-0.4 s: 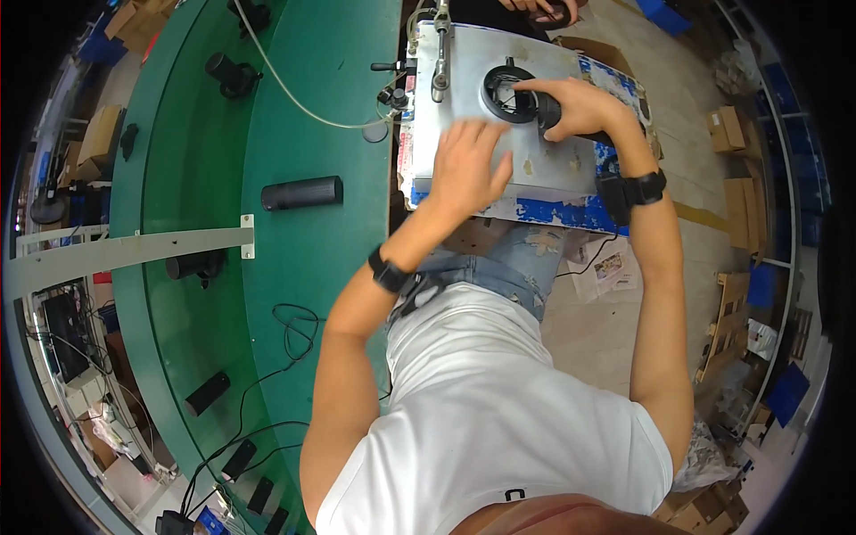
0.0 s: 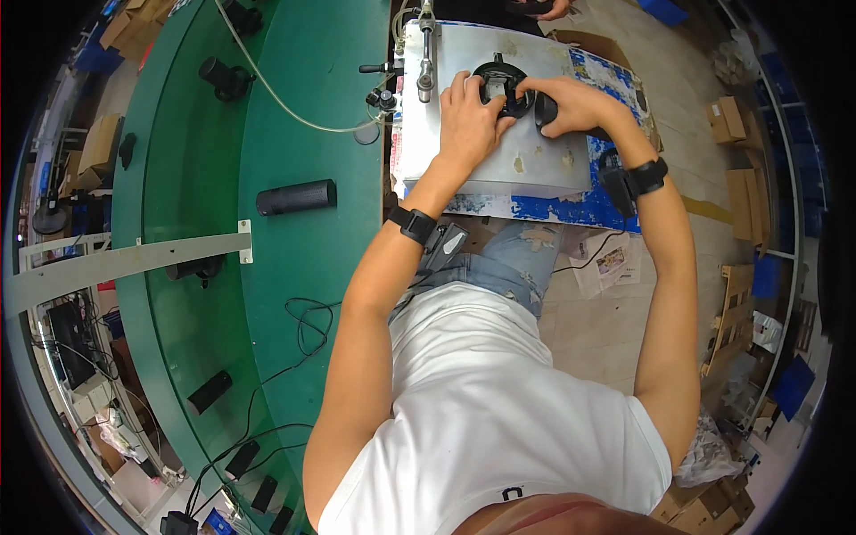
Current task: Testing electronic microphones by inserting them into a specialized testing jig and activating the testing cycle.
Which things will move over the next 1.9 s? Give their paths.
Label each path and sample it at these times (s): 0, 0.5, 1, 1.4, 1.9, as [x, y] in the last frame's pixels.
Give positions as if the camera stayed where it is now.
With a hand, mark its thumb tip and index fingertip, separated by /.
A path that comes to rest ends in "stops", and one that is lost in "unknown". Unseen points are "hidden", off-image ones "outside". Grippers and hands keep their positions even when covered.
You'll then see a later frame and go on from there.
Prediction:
black cylindrical microphone: [544, 110] [558, 125] [560, 123] [549, 117] [538, 60]
left hand: [511, 123]/[502, 101] [507, 120]/[514, 106] [503, 121]/[513, 107] [502, 118]/[498, 97] [479, 121]/[459, 89]
right hand: [555, 135]/[525, 98] [565, 142]/[526, 98] [567, 137]/[528, 97] [558, 133]/[518, 92] [540, 32]/[559, 11]

